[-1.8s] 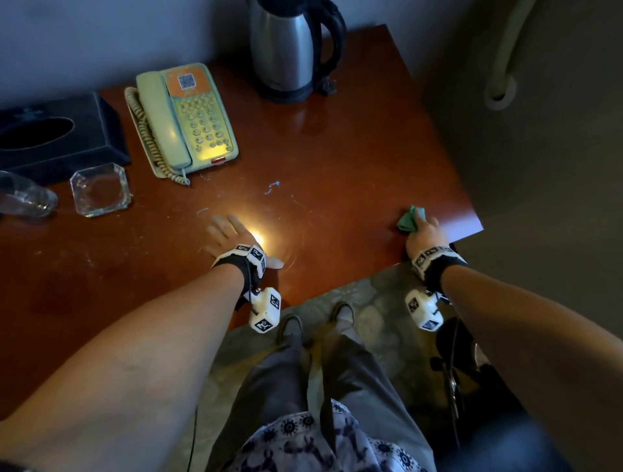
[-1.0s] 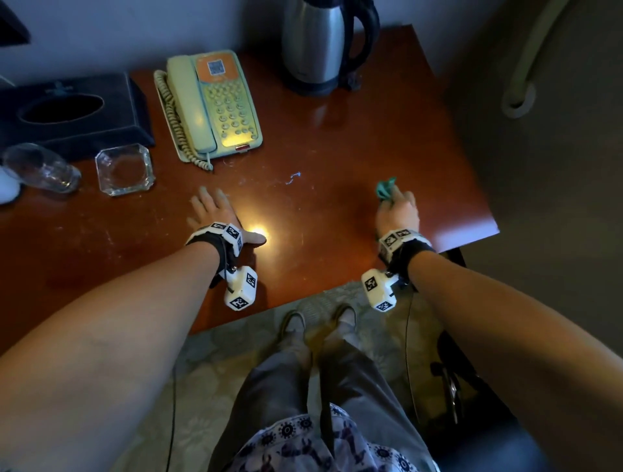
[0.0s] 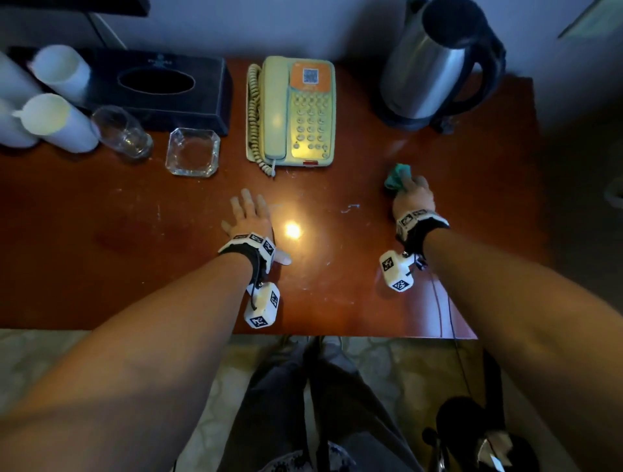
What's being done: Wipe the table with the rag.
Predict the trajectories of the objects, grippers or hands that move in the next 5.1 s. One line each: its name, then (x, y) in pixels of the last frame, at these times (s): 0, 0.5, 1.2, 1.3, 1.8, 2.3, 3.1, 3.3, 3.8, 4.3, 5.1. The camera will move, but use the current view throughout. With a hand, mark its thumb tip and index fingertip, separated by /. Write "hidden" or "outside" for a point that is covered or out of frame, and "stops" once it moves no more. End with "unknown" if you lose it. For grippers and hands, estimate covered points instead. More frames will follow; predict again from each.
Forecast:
green rag: (397, 177) (388, 173) (320, 197) (344, 183) (304, 181) (276, 196) (289, 207) (370, 212) (276, 219) (388, 257) (368, 251)
left hand: (287, 265)/(255, 197) (287, 265)/(255, 197) (273, 252)/(244, 195) (258, 242)/(216, 184) (242, 251)/(199, 190) (242, 252)/(199, 189) (243, 252)/(200, 193) (246, 269)/(210, 203) (247, 271)/(211, 202) (243, 305)/(218, 229) (239, 309)/(207, 235)
right hand: (409, 194)/(402, 173) (402, 182)/(393, 164) (334, 203)/(322, 181) (353, 200)/(353, 175) (311, 197)/(315, 175) (286, 203)/(274, 184) (307, 215)/(289, 194) (381, 232)/(376, 205) (289, 237)/(280, 209) (395, 279)/(399, 253) (372, 273)/(379, 248)

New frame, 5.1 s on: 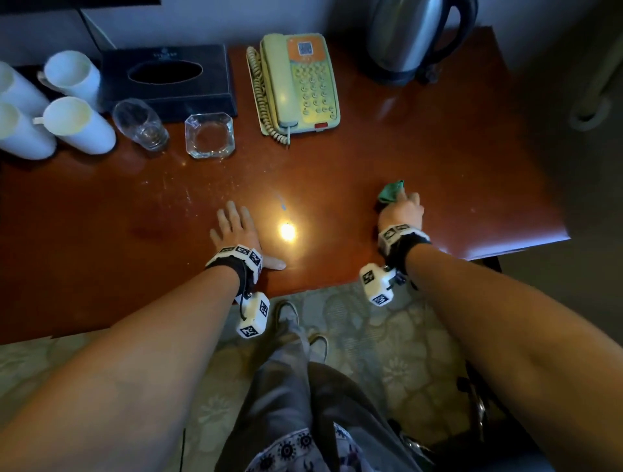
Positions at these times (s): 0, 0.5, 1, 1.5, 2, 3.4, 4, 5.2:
green rag: (390, 193) (296, 224) (405, 228) (299, 240) (343, 212) (322, 154) (257, 178) (234, 180)
left hand: (284, 268)/(240, 208) (284, 269)/(239, 207) (284, 268)/(239, 206) (269, 267)/(237, 206) (215, 257)/(170, 197) (212, 258)/(168, 198) (213, 258)/(169, 199) (177, 233)/(127, 190)
right hand: (400, 210)/(399, 190) (312, 227)/(294, 213) (416, 248)/(414, 222) (311, 242)/(302, 224) (349, 231)/(351, 207) (331, 169)/(334, 148) (268, 184)/(255, 166) (247, 181)/(236, 165)

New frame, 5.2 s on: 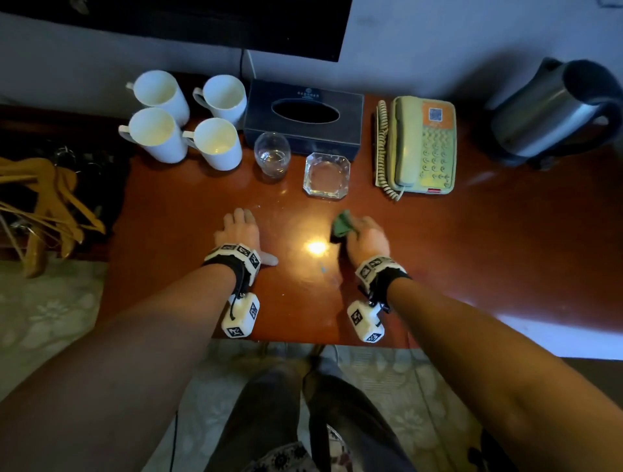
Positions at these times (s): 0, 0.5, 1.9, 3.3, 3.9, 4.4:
green rag: (342, 225) (315, 210) (255, 187) (271, 213) (340, 239) (291, 231)
left hand: (279, 263)/(241, 210) (244, 266)/(204, 207) (230, 265)/(181, 211) (241, 286)/(193, 233) (255, 299)/(207, 243) (254, 299)/(206, 243)
right hand: (356, 230)/(346, 211) (322, 228)/(326, 202) (264, 201)/(264, 180) (286, 212)/(274, 203) (351, 258)/(344, 232) (306, 240)/(294, 221)

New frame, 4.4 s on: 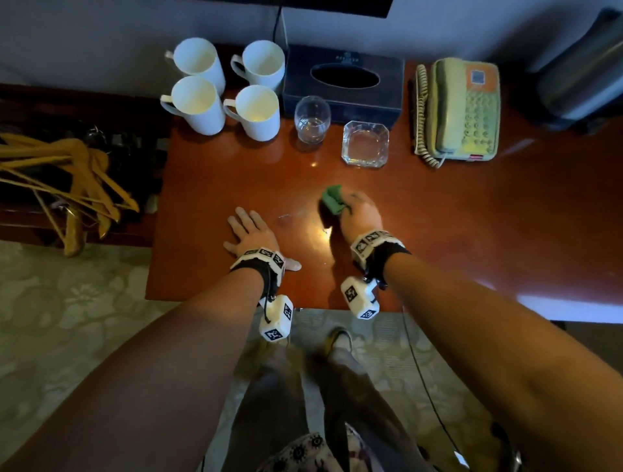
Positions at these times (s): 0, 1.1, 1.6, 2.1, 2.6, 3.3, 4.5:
green rag: (333, 200) (337, 236) (416, 272) (344, 236) (350, 215) (368, 235) (269, 245)
left hand: (298, 268)/(248, 214) (302, 269)/(250, 213) (303, 269)/(250, 214) (285, 264)/(248, 212) (256, 266)/(224, 200) (233, 280)/(211, 206) (225, 289)/(208, 215)
right hand: (349, 208)/(336, 190) (348, 248)/(341, 230) (417, 292)/(426, 266) (348, 249)/(354, 227) (353, 236)/(362, 206) (375, 250)/(379, 227) (278, 241)/(281, 218)

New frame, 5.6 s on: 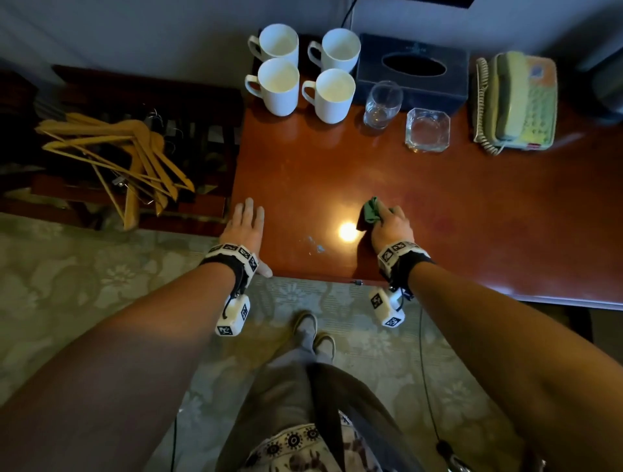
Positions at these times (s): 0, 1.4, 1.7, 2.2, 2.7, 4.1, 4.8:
green rag: (371, 211) (305, 195) (304, 154) (310, 179) (301, 206) (293, 191) (272, 280)
left hand: (269, 275)/(256, 206) (298, 203)/(297, 190) (275, 160)/(287, 148) (287, 178)/(304, 175) (285, 203)/(292, 198) (272, 198)/(282, 191) (259, 271)/(261, 274)
right hand: (383, 222)/(377, 199) (309, 203)/(312, 182) (328, 209)/(340, 163) (328, 218)/(335, 167) (327, 220)/(332, 165) (309, 252)/(324, 203) (310, 252)/(326, 209)

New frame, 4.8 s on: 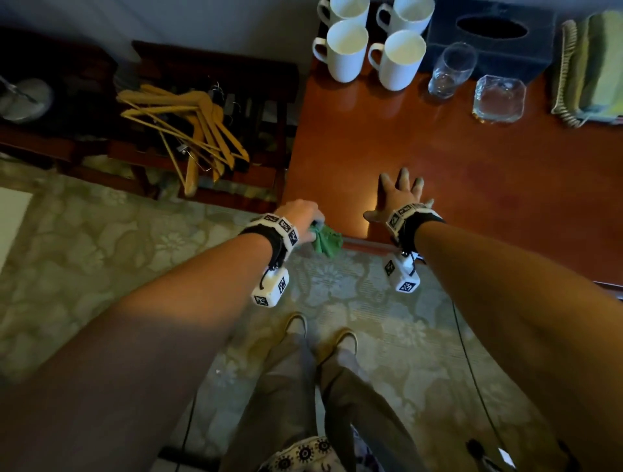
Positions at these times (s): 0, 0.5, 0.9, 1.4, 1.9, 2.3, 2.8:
green rag: (326, 239) (332, 141) (318, 189) (318, 251) (341, 193) (349, 157) (330, 154)
left hand: (314, 230)/(316, 232) (307, 141)/(316, 139) (297, 180)/(309, 180) (299, 244)/(307, 243) (333, 197)/(344, 194) (336, 153)/(338, 144) (302, 154)/(300, 148)
right hand: (364, 217)/(383, 176) (358, 220)/(381, 174) (358, 221)/(380, 172) (359, 223)/(374, 191) (369, 214)/(356, 169) (369, 150)/(361, 144) (352, 155)/(353, 154)

